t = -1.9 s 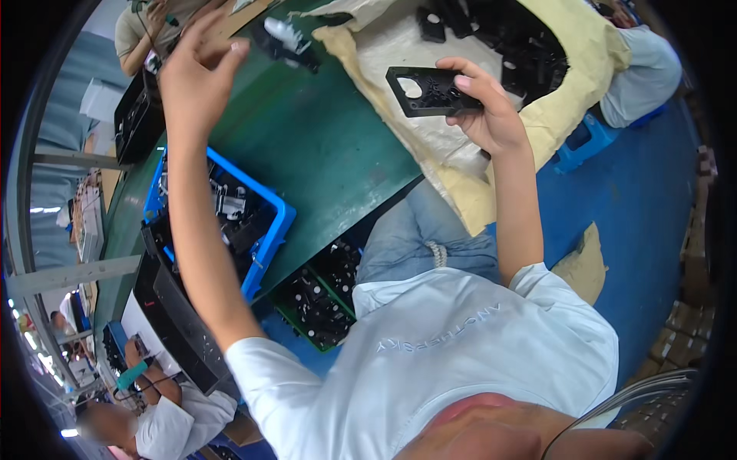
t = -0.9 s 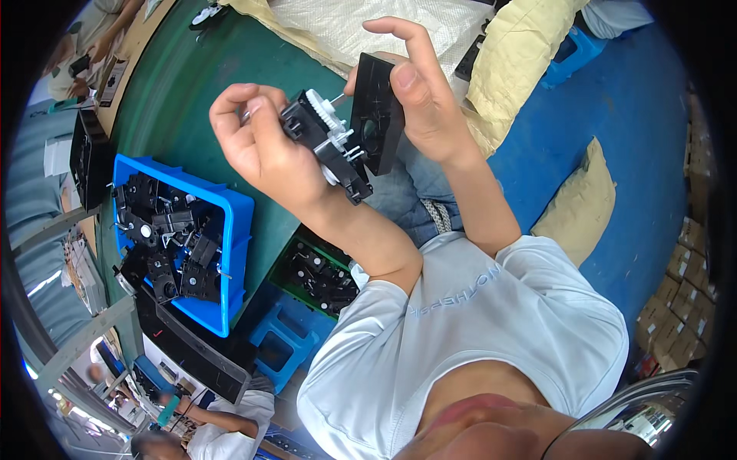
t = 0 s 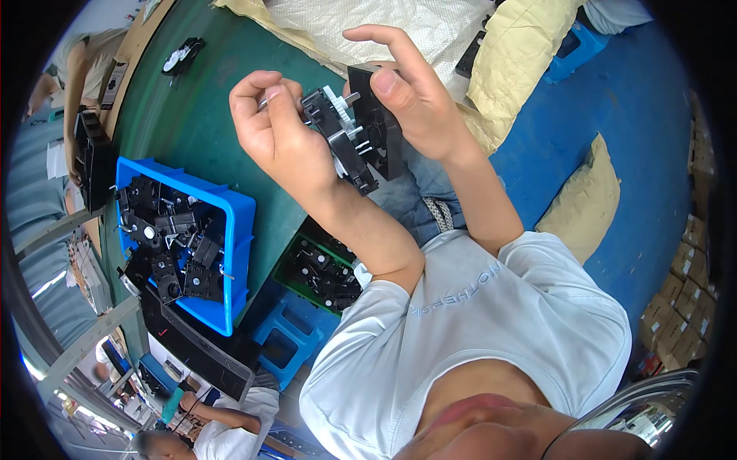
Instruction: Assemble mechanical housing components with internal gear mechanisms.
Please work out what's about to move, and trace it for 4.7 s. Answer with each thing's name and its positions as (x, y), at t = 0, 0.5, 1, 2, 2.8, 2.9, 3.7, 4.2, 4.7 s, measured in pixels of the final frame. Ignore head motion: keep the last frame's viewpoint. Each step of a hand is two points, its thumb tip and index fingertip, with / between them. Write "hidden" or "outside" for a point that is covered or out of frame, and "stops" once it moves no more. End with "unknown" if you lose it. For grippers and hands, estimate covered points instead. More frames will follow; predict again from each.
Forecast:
black gearbox base with white gears: (340, 138) (358, 131) (366, 126) (307, 172) hidden hidden hidden hidden hidden
black plastic housing cover: (377, 121) (385, 119) (390, 121) (315, 139) hidden hidden hidden hidden hidden
black gearbox base with white gears: (183, 56) (183, 56) (183, 56) (183, 56) (183, 56) (183, 56) (122, 91) (96, 80) (428, 71)
left hand: (279, 91)/(274, 76) (299, 82)/(302, 67) (315, 80)/(323, 67) (336, 179)/(284, 165) (128, 139)/(117, 157) (141, 152)/(129, 162) (150, 131)/(137, 121) (113, 69)/(109, 71) (209, 165)/(155, 149)
right hand: (373, 76)/(350, 40) (371, 70)/(356, 48) (372, 75)/(357, 62) (319, 93)/(296, 119) (288, 179)/(280, 184) (281, 170)/(272, 172) outside outside unknown

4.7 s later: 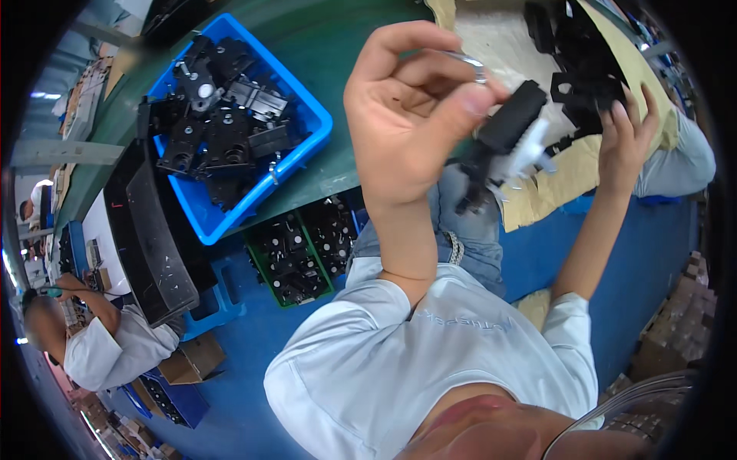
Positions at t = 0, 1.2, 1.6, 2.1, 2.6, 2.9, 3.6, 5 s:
black gearbox base with white gears: (503, 144) (474, 135) (487, 139) (470, 128) (483, 122) (338, 63) hidden hidden
black plastic housing cover: (585, 92) (497, 138) (496, 143) (475, 131) (503, 124) (335, 79) hidden hidden
left hand: (473, 81)/(447, 33) (449, 80)/(441, 64) (469, 88)/(466, 74) (452, 86)/(447, 72) (490, 147)/(485, 88) (331, 90)/(303, 69) (240, 18)/(222, 11) unknown
right hand: (610, 102)/(623, 78) (505, 124)/(499, 92) (503, 123)/(492, 95) (479, 114)/(466, 93) (524, 126)/(512, 88) (454, 149)/(439, 94) (440, 172)/(432, 167) (537, 43)/(544, 24)

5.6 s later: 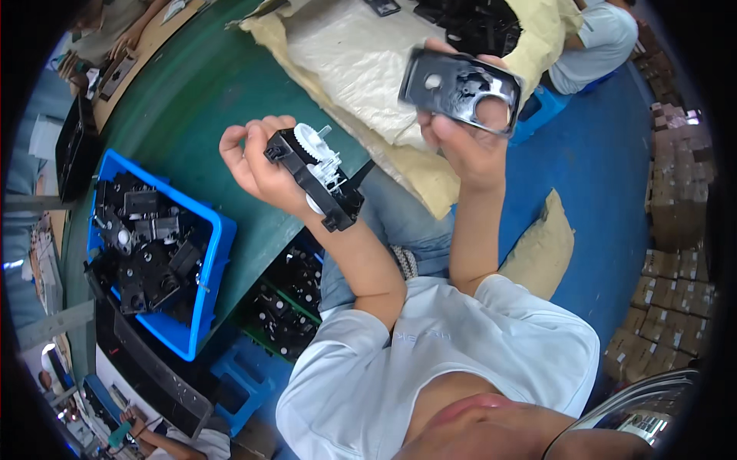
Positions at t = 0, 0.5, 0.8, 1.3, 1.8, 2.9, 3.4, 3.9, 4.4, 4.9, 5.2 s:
black gearbox base with white gears: (317, 175) (325, 180) (329, 176) (325, 171) (344, 156) (423, 109) (147, 233) hidden hidden hidden hidden
black plastic housing cover: (461, 91) (366, 122) (353, 133) (351, 137) (366, 128) (433, 91) (147, 207) hidden hidden hidden hidden
black gearbox base with white gears: hidden hidden hidden hidden (151, 91) (151, 91) (151, 91) (151, 91) (196, 69) (228, 58) (196, 5)
black plastic housing cover: hidden hidden hidden hidden hidden hidden hidden hidden hidden (368, 0) outside
left hand: (254, 128)/(234, 125) (254, 139)/(233, 142) (251, 140)/(229, 143) (251, 138)/(231, 141) (280, 122)/(260, 120) (424, 141)/(397, 80) (182, 254)/(145, 237) (121, 132)/(107, 126) (180, 106)/(168, 84) (214, 86)/(206, 79) (182, 31)/(175, 28)
right hand: (445, 133)/(459, 49) (399, 152)/(384, 123) (386, 166)/(368, 147) (380, 173)/(360, 154) (391, 151)/(377, 115) (465, 89)/(428, 68) (323, 131)/(286, 106) (313, 180)/(295, 185) (467, 98)/(455, 93) (364, 14)/outside outside

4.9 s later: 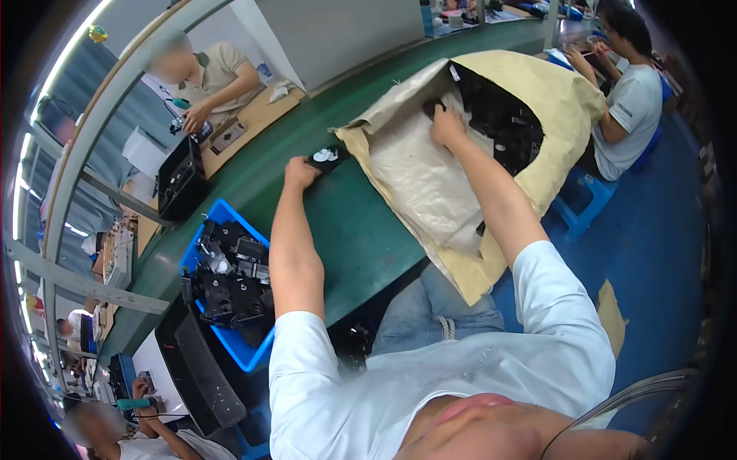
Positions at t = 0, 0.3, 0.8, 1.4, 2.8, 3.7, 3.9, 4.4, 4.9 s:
black gearbox base with white gears: (326, 158) (305, 119) (400, 185) (403, 234) (396, 234) (395, 237) (396, 236) (398, 234) (380, 250)
black plastic housing cover: (434, 108) (433, 97) (490, 180) (426, 216) (417, 220) (413, 226) (413, 226) (415, 227) (394, 241)
left hand: (311, 170)/(305, 162) (287, 119)/(282, 115) (354, 152)/(364, 151) (366, 199)/(366, 197) (359, 201)/(359, 201) (360, 205)/(361, 203) (359, 204)/(360, 204) (368, 204)/(368, 203) (348, 223)/(341, 212)
right hand: (432, 121)/(440, 104) (427, 103)/(426, 96) (500, 198)/(479, 168) (432, 242)/(419, 196) (426, 234)/(405, 205) (418, 238)/(400, 211) (418, 238)/(399, 212) (419, 239)/(401, 214) (390, 262)/(377, 225)

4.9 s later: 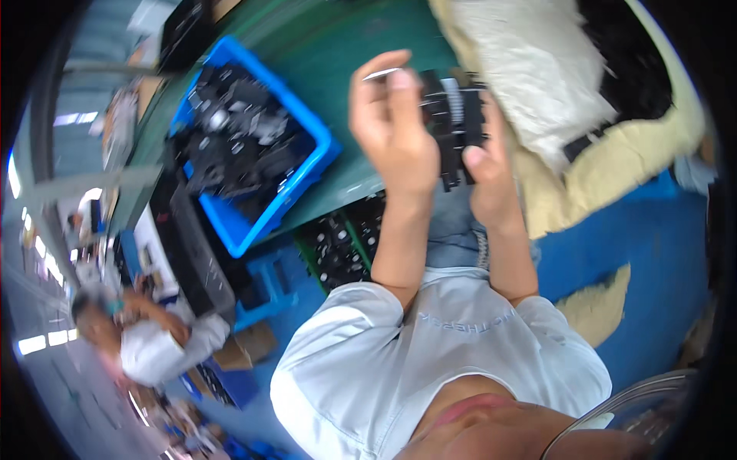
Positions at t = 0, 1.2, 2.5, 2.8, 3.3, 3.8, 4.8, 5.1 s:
black gearbox base with white gears: (440, 127) (209, 235) hidden hidden hidden hidden hidden hidden
black plastic housing cover: (472, 124) (221, 238) hidden hidden hidden hidden hidden hidden
black gearbox base with white gears: hidden hidden (253, 45) (337, 11) outside (379, 10) (433, 133) (432, 135)
black plastic housing cover: hidden hidden (569, 143) (569, 143) (569, 143) (581, 149) (546, 129) (506, 124)
left hand: (410, 77)/(399, 59) (208, 245)/(196, 247) (254, 57)/(245, 36) (296, 32)/(297, 13) outside outside (376, 73)/(395, 83) (372, 78)/(390, 90)
right hand: (458, 153)/(446, 92) (342, 174)/(317, 171) (420, 142)/(407, 138) (403, 142)/(392, 141) (395, 212)/(384, 201) (605, 144)/(598, 121) (571, 134)/(531, 86) (515, 120)/(499, 93)

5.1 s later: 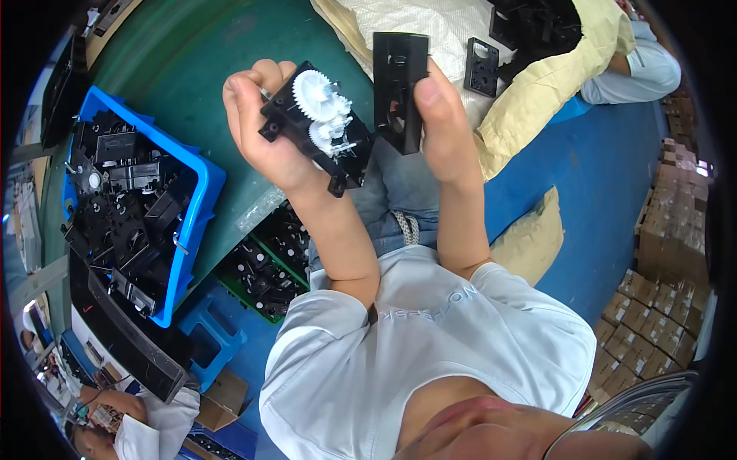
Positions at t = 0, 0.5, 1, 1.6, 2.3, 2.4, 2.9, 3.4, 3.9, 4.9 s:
black gearbox base with white gears: (319, 127) (335, 125) (342, 122) (360, 116) (379, 115) (376, 111) (414, 94) (48, 234) (73, 188) hidden
black plastic housing cover: (400, 92) (376, 107) (377, 107) (390, 103) (396, 109) (400, 105) (450, 70) (61, 198) (76, 178) hidden
left hand: (239, 82)/(261, 89) (254, 73)/(271, 75) (263, 67)/(280, 70) (291, 53)/(308, 65) (327, 55)/(331, 67) (335, 65)/(330, 58) (415, 131)/(407, 70) (78, 251)/(57, 237) (76, 206)/(69, 189) (187, 50)/(189, 15)
right hand: (412, 85)/(387, 60) (393, 105)/(369, 70) (384, 114)/(370, 71) (416, 102)/(382, 61) (417, 107)/(379, 70) (416, 105)/(380, 58) (500, 72)/(443, 31) (227, 150)/(187, 116) (259, 181)/(239, 165) (261, 179)/(246, 162)

